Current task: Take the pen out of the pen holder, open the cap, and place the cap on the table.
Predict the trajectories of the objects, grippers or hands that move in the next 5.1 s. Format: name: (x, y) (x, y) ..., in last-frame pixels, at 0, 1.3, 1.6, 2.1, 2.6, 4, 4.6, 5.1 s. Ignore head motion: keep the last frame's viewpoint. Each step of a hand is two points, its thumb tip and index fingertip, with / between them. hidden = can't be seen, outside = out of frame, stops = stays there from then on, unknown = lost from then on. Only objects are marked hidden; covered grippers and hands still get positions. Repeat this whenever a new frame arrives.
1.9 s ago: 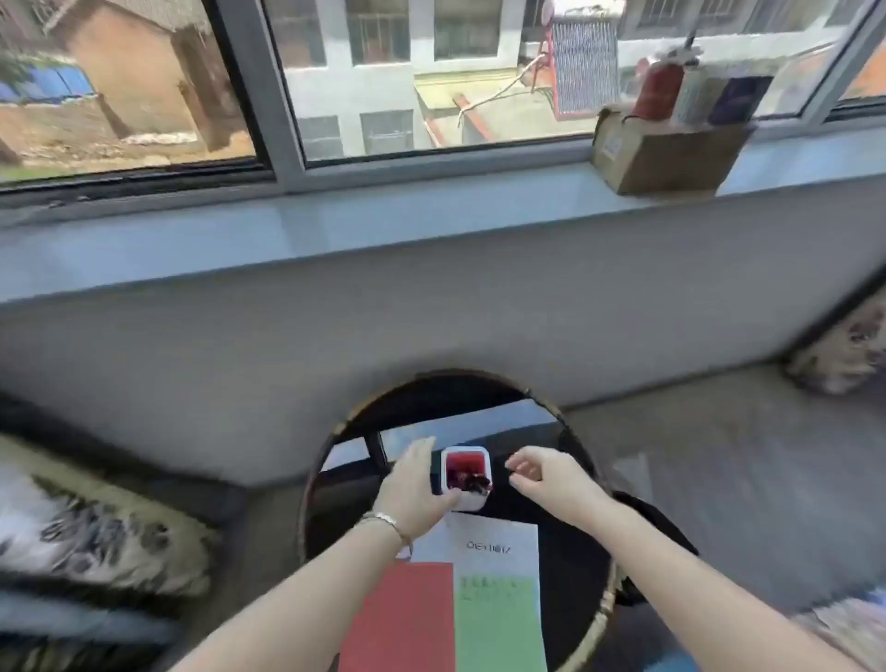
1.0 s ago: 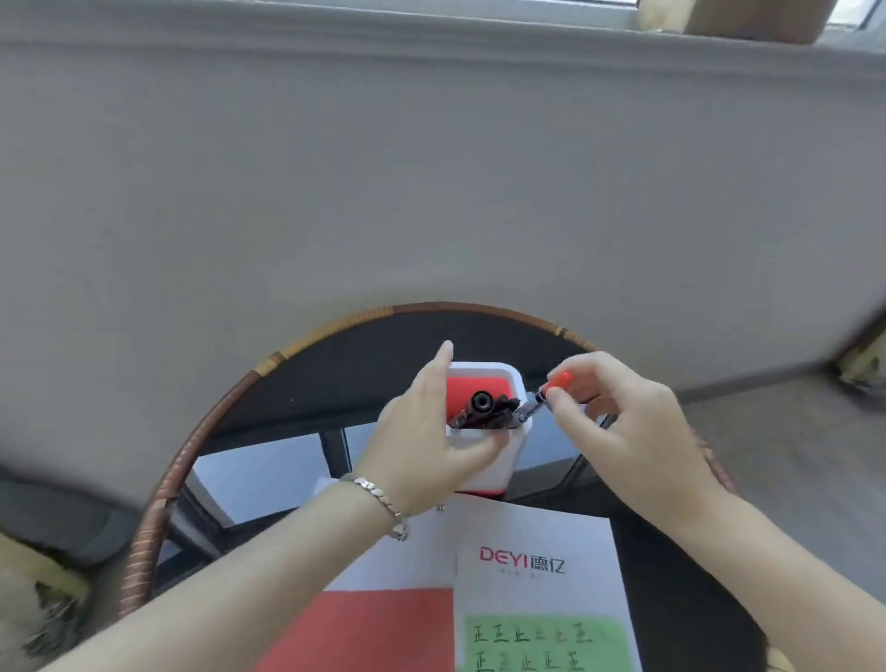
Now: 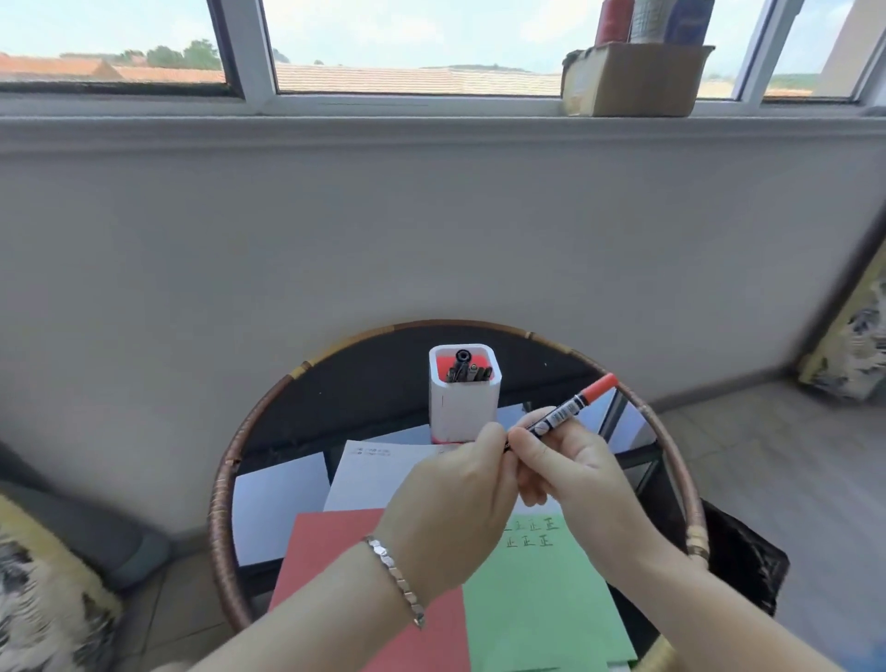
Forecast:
red twin-tip marker: (556, 416) (658, 463) (646, 429) stops
dark twin-tip marker: hidden hidden hidden (490, 371) (532, 352) (622, 477) (623, 477) (610, 465)
dark marker cap: hidden hidden hidden hidden hidden (527, 448) (598, 457) (574, 460)
left hand: (519, 457)/(511, 467) (650, 470)/(640, 463) (568, 435)/(574, 426) (427, 427)/(443, 412) (501, 395)/(506, 389) (522, 455)/(527, 456) (596, 468)/(591, 453) (410, 420)/(421, 409)
right hand: (508, 428)/(512, 454) (650, 460)/(660, 460) (594, 411)/(588, 400) (491, 356)/(489, 358) (520, 342)/(510, 342) (595, 446)/(605, 438) (608, 436)/(595, 431) (464, 370)/(463, 346)

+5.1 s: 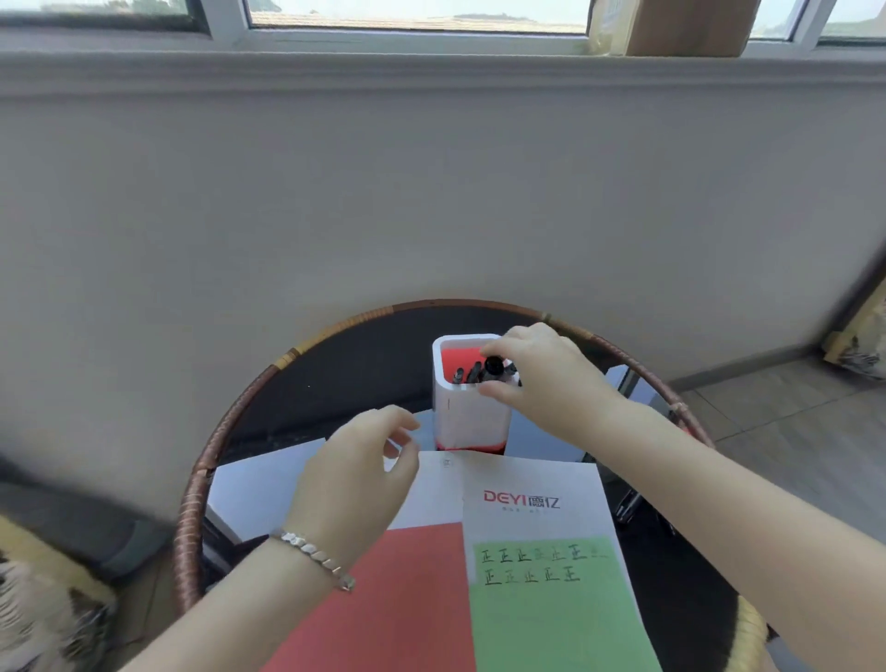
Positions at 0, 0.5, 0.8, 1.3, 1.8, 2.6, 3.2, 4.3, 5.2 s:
thick black marker: (494, 366) (522, 350) (590, 402) (613, 444) (630, 430) (627, 468) (633, 511) stops
thick black marker cap: hidden hidden hidden hidden (474, 469) (608, 486) (597, 493) hidden hidden
grey pen: hidden hidden hidden hidden hidden hidden (496, 371) (564, 431) (568, 436)
left hand: (410, 434)/(424, 420) (492, 396)/(484, 330) (554, 443)/(562, 443) (577, 483)/(572, 491) (477, 464)/(481, 432) (595, 475)/(594, 469) (427, 444)/(442, 432) (505, 460)/(522, 437) (520, 479)/(521, 448)
right hand: (475, 370)/(474, 339) (558, 301)/(544, 300) (523, 393)/(538, 434) (544, 447)/(567, 467) (594, 405)/(612, 388) (612, 439)/(620, 429) (497, 361)/(491, 351) (526, 436)/(519, 440) (543, 428)/(534, 449)

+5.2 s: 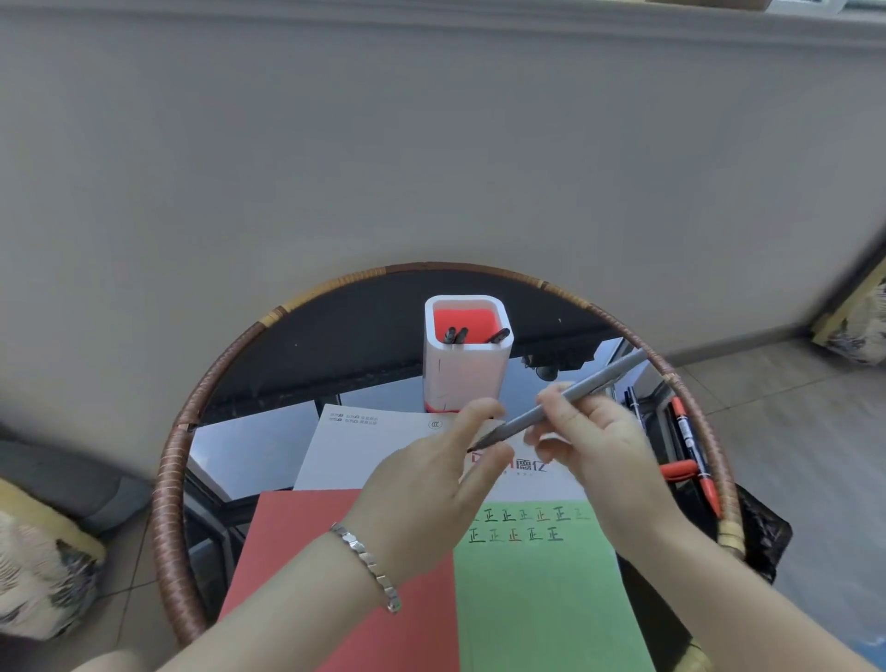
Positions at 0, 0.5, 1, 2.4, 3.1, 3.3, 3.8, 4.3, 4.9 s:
grey pen: (561, 399) (560, 423) (576, 436) hidden (578, 468) stops
grey pen cap: hidden (457, 444) (561, 453) (557, 461) stops
thin black pen: (498, 335) (498, 335) (498, 335) (546, 388) (559, 401) (530, 442) (558, 442) (548, 441) (548, 441)
black pen cap: hidden hidden hidden hidden (421, 434) (416, 438) (526, 445) (524, 454) (524, 454)
thin black pen: hidden hidden hidden hidden hidden hidden hidden (461, 336) (549, 308)
left hand: (510, 439)/(513, 409) (458, 442)/(457, 445) (554, 441)/(543, 436) (507, 421)/(520, 421) (425, 419)/(438, 406) (426, 427)/(425, 423) (527, 435)/(516, 428) (462, 427)/(471, 408) (483, 372)/(480, 327)
right hand: (536, 389)/(526, 409) (537, 406)/(545, 404) (575, 404)/(561, 390) (519, 393)/(509, 398) (554, 366)/(566, 342) (513, 407)/(519, 412) (551, 408)/(539, 405) (457, 334)/(458, 300) (617, 259)/(601, 261)

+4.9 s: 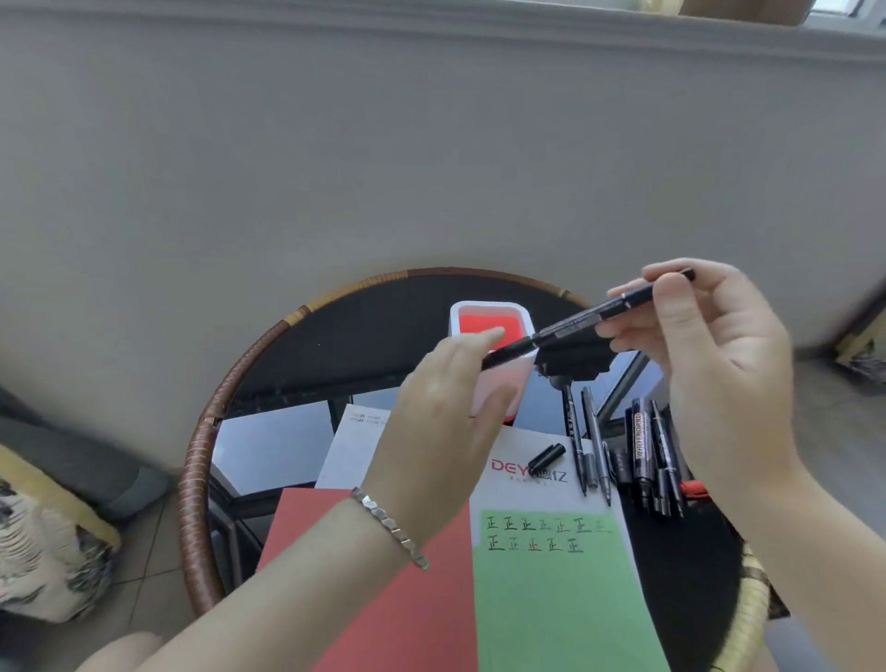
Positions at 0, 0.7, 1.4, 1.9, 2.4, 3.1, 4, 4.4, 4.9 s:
thin black pen: (587, 319) (567, 387) (546, 445) (551, 444) stops
black pen cap: hidden hidden (423, 434) (509, 450) (532, 459) stops
thin black pen: (476, 341) (476, 341) (476, 341) (476, 341) (476, 341) (533, 327) (605, 435) (660, 484) (747, 549)
black pen cap: hidden hidden hidden hidden hidden hidden (478, 471) (421, 461) (413, 459)
left hand: (514, 379)/(510, 335) (523, 428)/(507, 440) (428, 427)/(429, 414) (521, 439)/(507, 427) (504, 419)/(505, 398) (476, 376)/(469, 315) (506, 462)/(516, 448) (411, 467)/(416, 463) (593, 616)/(585, 558)
right hand: (658, 272)/(641, 273) (525, 397)/(518, 406) (533, 404)/(542, 396) (551, 422)/(537, 419) (500, 349)/(499, 327) (592, 277)/(576, 284) (541, 410)/(564, 444) (610, 453)/(614, 469) (680, 500)/(645, 506)

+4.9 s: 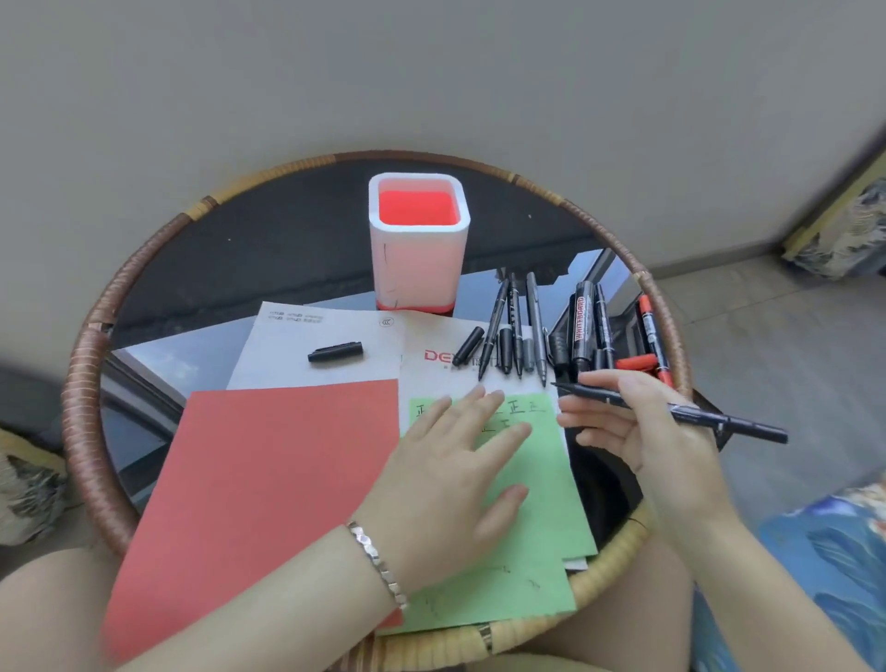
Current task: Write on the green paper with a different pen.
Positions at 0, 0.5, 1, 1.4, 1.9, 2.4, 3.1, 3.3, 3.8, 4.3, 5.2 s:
thin black pen: (493, 328) (493, 328) (493, 328) (493, 328) (493, 328) (493, 328) (493, 328) (493, 328) (493, 328) (493, 328) (509, 308)
thin black pen: (670, 412) (633, 390) (624, 395) (618, 395) (621, 393) (626, 393) (624, 393) (628, 391) (544, 417) (285, 324) (280, 340)
left hand: (518, 486)/(517, 437) (527, 503)/(536, 448) (529, 503)/(538, 444) (529, 501)/(542, 439) (529, 503)/(541, 442) (529, 503)/(540, 443) (529, 503)/(541, 442) (530, 504)/(540, 447) (535, 406)/(515, 378) (250, 333)/(275, 323) (425, 435)/(441, 417)
right hand: (611, 372)/(574, 380) (549, 363)/(568, 414) (543, 378)/(553, 418) (541, 381)/(551, 421) (544, 387)/(556, 420) (548, 384)/(558, 419) (547, 393)/(560, 423) (552, 392)/(564, 425) (543, 376)/(537, 322) (504, 374)/(482, 359) (499, 283)/(503, 258)

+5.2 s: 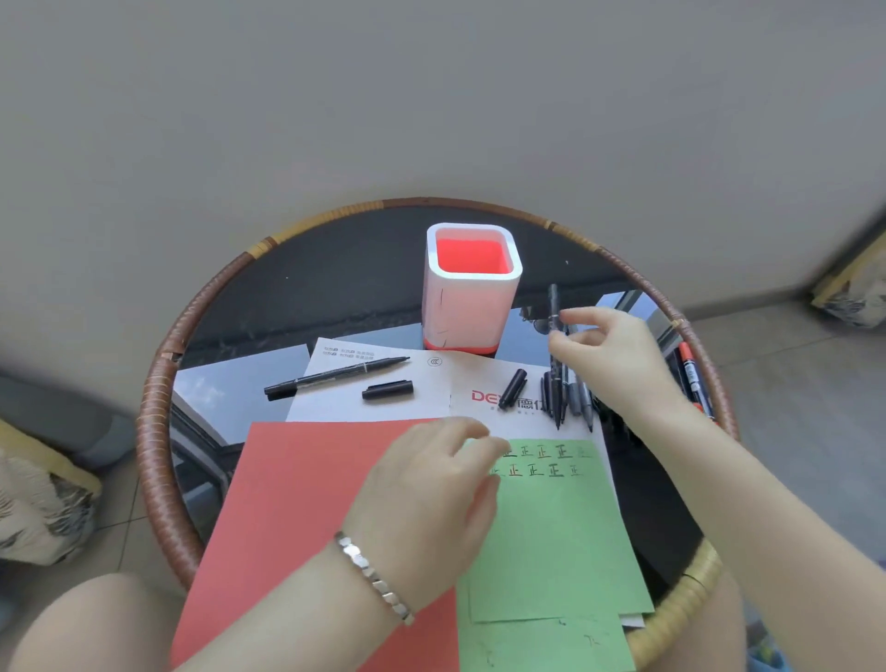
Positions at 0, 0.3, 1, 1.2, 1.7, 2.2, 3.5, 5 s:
thin black pen: (556, 353) (717, 395) (696, 450) (694, 452) (686, 453) (692, 454) (699, 454) (376, 382)
left hand: (483, 476)/(494, 458) (581, 539)/(584, 489) (582, 548)/(590, 495) (583, 547)/(590, 495) (584, 547)/(590, 495) (586, 545)/(592, 493) (585, 546)/(591, 494) (367, 392)/(366, 392)
right hand: (548, 329)/(550, 304) (685, 349)/(693, 388) (618, 419)/(639, 465) (619, 429)/(635, 468) (613, 432)/(633, 470) (619, 439)/(638, 472) (624, 444)/(643, 475) (587, 384)/(570, 372)

